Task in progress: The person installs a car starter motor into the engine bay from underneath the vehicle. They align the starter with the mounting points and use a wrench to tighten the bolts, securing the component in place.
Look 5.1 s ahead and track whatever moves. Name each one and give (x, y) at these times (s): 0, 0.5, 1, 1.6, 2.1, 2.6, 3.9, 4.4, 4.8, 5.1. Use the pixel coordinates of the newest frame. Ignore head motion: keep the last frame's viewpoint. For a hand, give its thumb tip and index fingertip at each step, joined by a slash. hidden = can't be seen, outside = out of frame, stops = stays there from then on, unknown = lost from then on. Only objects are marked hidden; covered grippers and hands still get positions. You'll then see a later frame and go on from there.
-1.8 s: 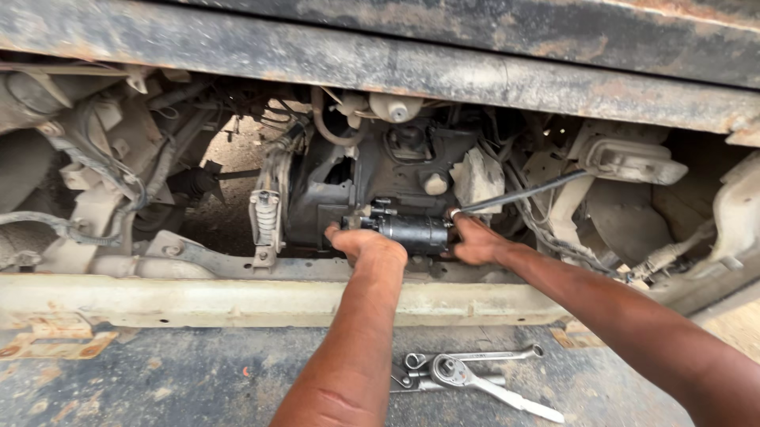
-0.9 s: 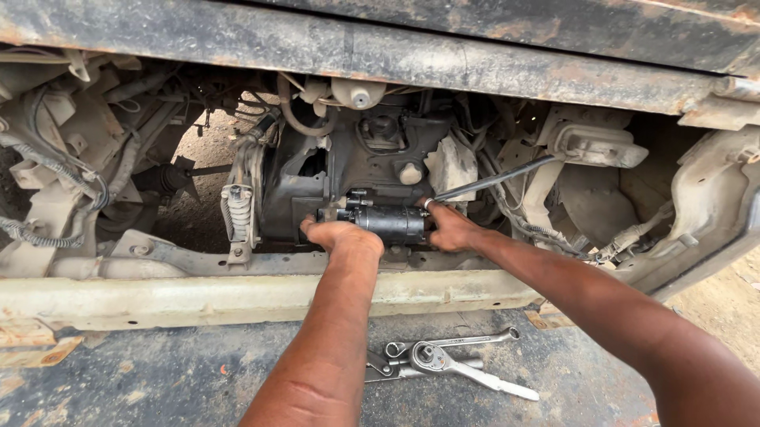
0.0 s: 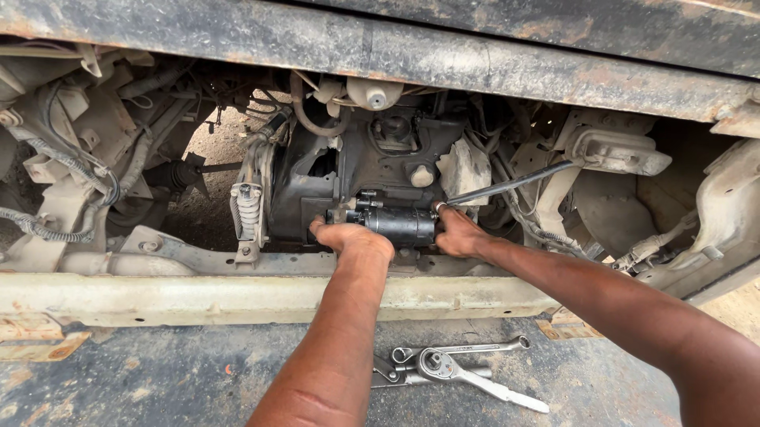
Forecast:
black cylindrical starter motor: (389, 223) (389, 223) (390, 223) (388, 222) (393, 223) (389, 223) (385, 223) (372, 209) (383, 215) (383, 215)
left hand: (316, 220)/(340, 211) (313, 220)/(340, 212) (313, 219)/(340, 210) (313, 219)/(342, 211) (313, 216)/(343, 212) (312, 216)/(343, 219) (336, 210)/(359, 212) (443, 239)/(443, 228) (455, 243)/(459, 242) (459, 239)/(460, 241)
right hand: (445, 235)/(436, 200) (434, 243)/(433, 211) (439, 233)/(433, 214) (434, 238)/(433, 203) (436, 234)/(433, 208) (442, 230)/(427, 201) (438, 240)/(428, 211) (523, 170)/(502, 165) (544, 162)/(531, 157) (540, 161)/(527, 162)

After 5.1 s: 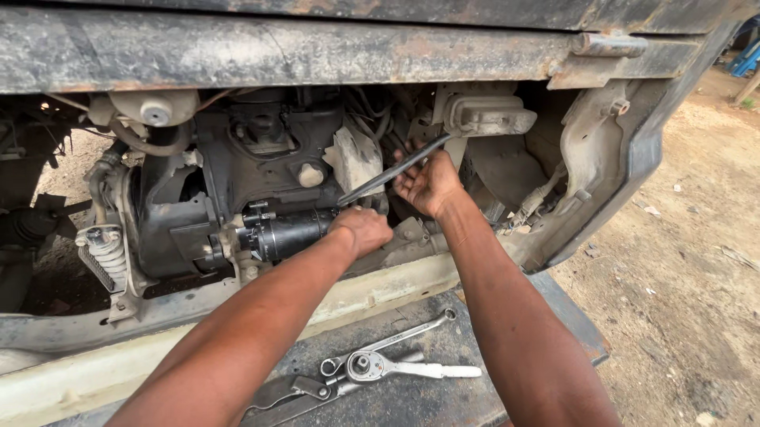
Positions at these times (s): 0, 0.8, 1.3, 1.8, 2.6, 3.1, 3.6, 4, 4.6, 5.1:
right hand: (419, 142)/(408, 146) (389, 205)/(391, 198) (394, 211)/(390, 204) (394, 215)/(393, 204) (400, 219)/(400, 202) (399, 222)/(401, 209) (400, 223)/(396, 216) (399, 220)/(397, 209) stops

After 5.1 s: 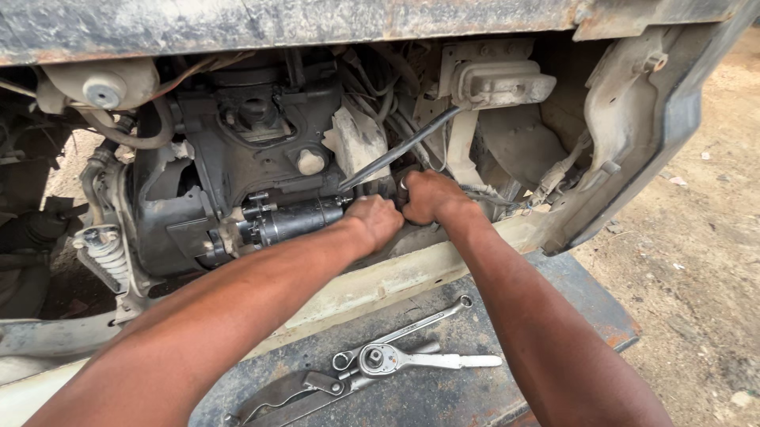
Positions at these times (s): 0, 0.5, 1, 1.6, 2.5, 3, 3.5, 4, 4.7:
black cylindrical starter motor: (284, 222) (284, 222) (284, 222) (284, 222) (284, 222) (284, 222) (301, 224) (285, 230) (280, 227)
chrome socket extension bar: hidden hidden hidden hidden hidden (364, 244) (351, 249) (353, 237) (364, 227)
left hand: (378, 226)/(380, 228) (381, 227)/(386, 230) (377, 231)/(376, 232) (368, 239)/(376, 229) (376, 227)/(381, 226) (384, 213)/(387, 201) (299, 213)/(325, 190) (250, 225)/(260, 203) (258, 226)/(261, 206)
right hand: (409, 207)/(413, 193) (413, 207)/(415, 193) (415, 208)/(413, 198) (410, 207)/(411, 194) (408, 207)/(410, 194) (403, 225)/(415, 205) (364, 260)/(370, 241) (369, 246)/(372, 224) (378, 229)/(379, 211)

